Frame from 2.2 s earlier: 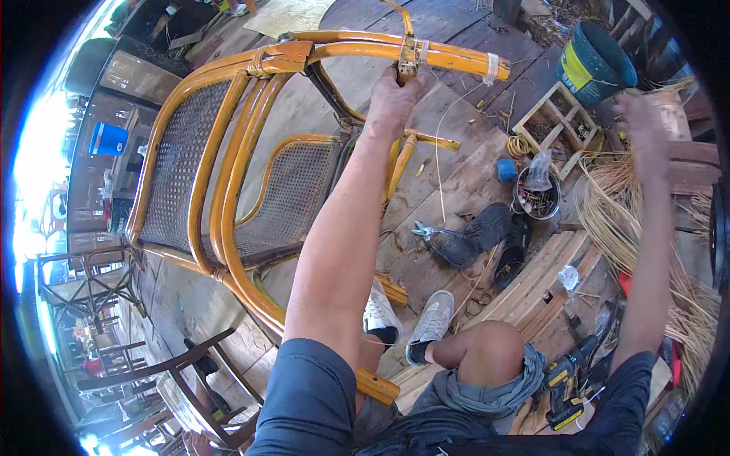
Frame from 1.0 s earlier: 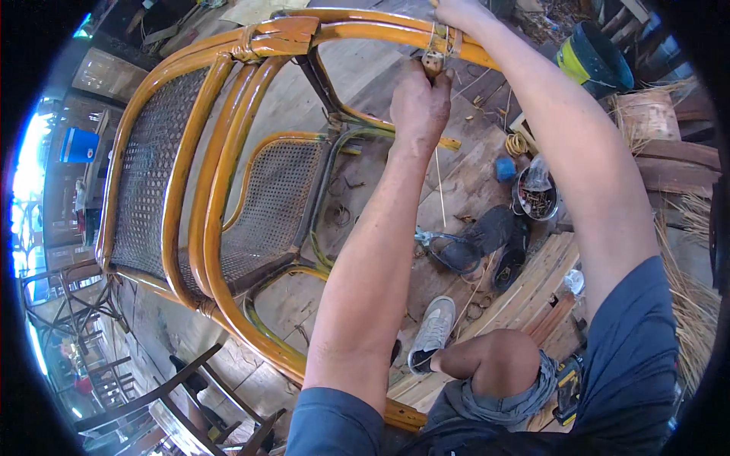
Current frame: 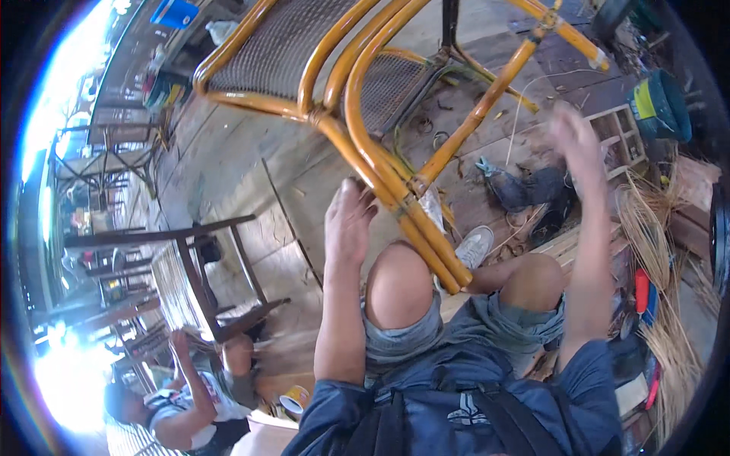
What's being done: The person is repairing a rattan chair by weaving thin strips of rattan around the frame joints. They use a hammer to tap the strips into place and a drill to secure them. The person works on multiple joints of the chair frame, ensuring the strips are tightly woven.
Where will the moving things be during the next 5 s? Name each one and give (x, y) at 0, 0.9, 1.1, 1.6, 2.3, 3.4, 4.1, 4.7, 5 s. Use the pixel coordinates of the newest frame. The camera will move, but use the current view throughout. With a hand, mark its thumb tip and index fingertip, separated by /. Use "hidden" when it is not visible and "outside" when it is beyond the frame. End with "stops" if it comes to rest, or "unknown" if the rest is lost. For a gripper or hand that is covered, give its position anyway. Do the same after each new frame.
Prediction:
rattan chair: (359, 74) (353, 113) (353, 112) (372, 96) (378, 109) (393, 86) (370, 88) (359, 75) (364, 69)
pruning shears: (488, 172) (488, 172) (488, 172) (488, 172) (488, 172) (488, 172) (499, 183) (565, 348) hidden
left hand: (346, 182)/(363, 176) (377, 177)/(396, 172) (377, 175)/(397, 170) (369, 186)/(392, 179) (353, 213)/(371, 210) (426, 277)/(422, 262) (448, 292)/(457, 276) (467, 278)/(474, 269) (473, 280)/(478, 265)
right hand: (553, 120)/(555, 111) (442, 249)/(451, 231) (443, 246)/(450, 236) (434, 253)/(440, 236) (434, 289)/(431, 247) (588, 157)/(579, 147) (520, 193)/(521, 191) (581, 355)/(581, 351) (589, 331)/(603, 310)

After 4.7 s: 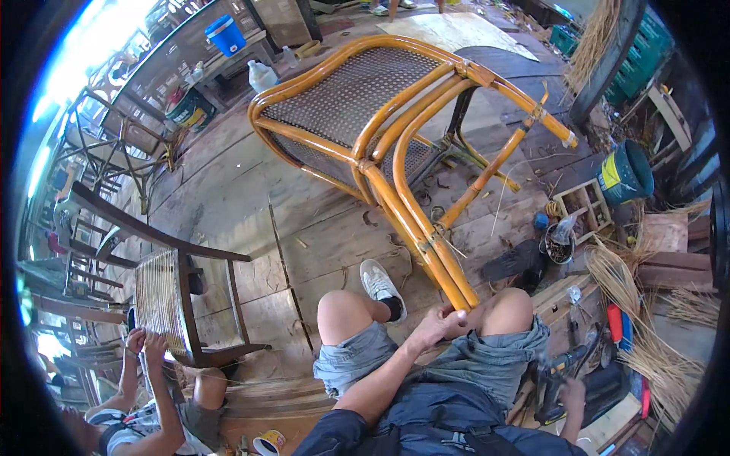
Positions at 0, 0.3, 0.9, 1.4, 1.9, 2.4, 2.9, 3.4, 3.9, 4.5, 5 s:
rattan chair: (394, 142) (398, 138) (395, 146) (415, 121) (433, 117) (460, 105) (488, 114) (474, 120) (476, 122) (471, 119) (492, 142)
left hand: (466, 312)/(467, 310) (471, 313)/(472, 305) (464, 314)/(460, 309) (403, 270)/(411, 268) (314, 88)/(333, 104) (369, 11)/(376, 32) (441, 5)/(429, 26) (437, 1)/(419, 12) outside outside (489, 50)/(477, 37)
right hand: (566, 387)/(565, 384) (572, 357)/(581, 337) (564, 141)/(571, 138) (560, 141)/(571, 144) (541, 192)/(546, 208) (529, 211)/(527, 233) (490, 249)/(479, 261) (478, 257)/(466, 273) (456, 265)/(446, 278) (458, 263)/(451, 263) (453, 269)/(456, 271)

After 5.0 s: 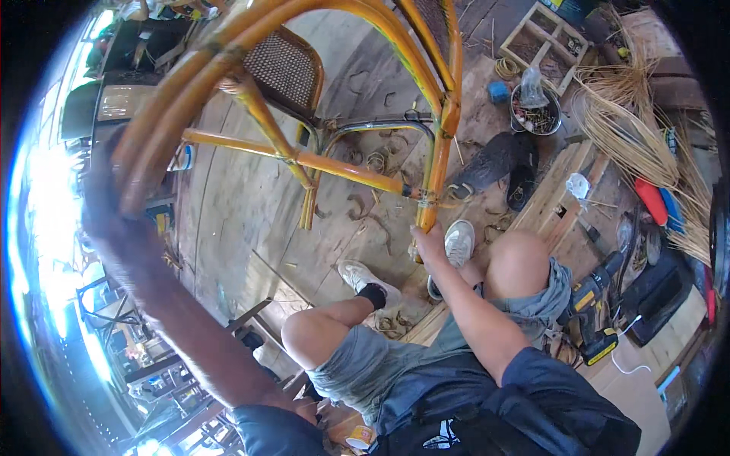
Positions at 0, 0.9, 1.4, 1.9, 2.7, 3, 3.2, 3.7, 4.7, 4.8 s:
rattan chair: (325, 97) (416, 132) (388, 174) (376, 170) (387, 188) (378, 225) (374, 229) (411, 151) (462, 162) (461, 155)
left hand: (128, 147)/(132, 120) (343, 344)/(320, 318) (348, 356)/(322, 328) (334, 349)/(332, 340) (318, 354)/(325, 345) (308, 345)/(314, 332) (305, 341)/(313, 327) (312, 340)/(305, 323) (337, 322)/(334, 304) (341, 321)/(340, 304)
right hand: (424, 222)/(433, 218) (414, 247)/(417, 243) (425, 281)/(420, 278) (401, 303)/(388, 291) (405, 288)/(407, 278) (398, 278)/(401, 266) (398, 275)/(399, 266) (475, 298)/(473, 289) (552, 352)/(552, 348) (552, 347)/(551, 342)

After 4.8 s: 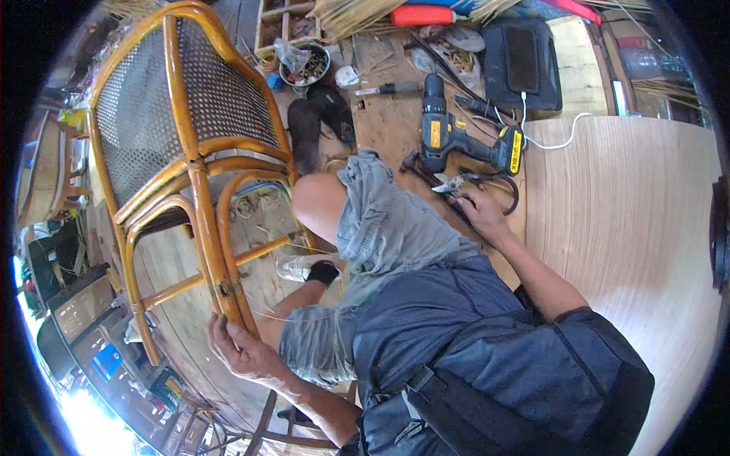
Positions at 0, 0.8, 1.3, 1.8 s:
rattan chair: (194, 171) (192, 186) (203, 195) (193, 186)
left hand: (228, 328)/(221, 319) (207, 325)/(201, 327) (190, 301)/(188, 308) (204, 331)/(203, 333)
right hand: (461, 200)/(460, 197) (317, 82)/(320, 86) (338, 58)/(342, 59) (318, 77)/(319, 79)

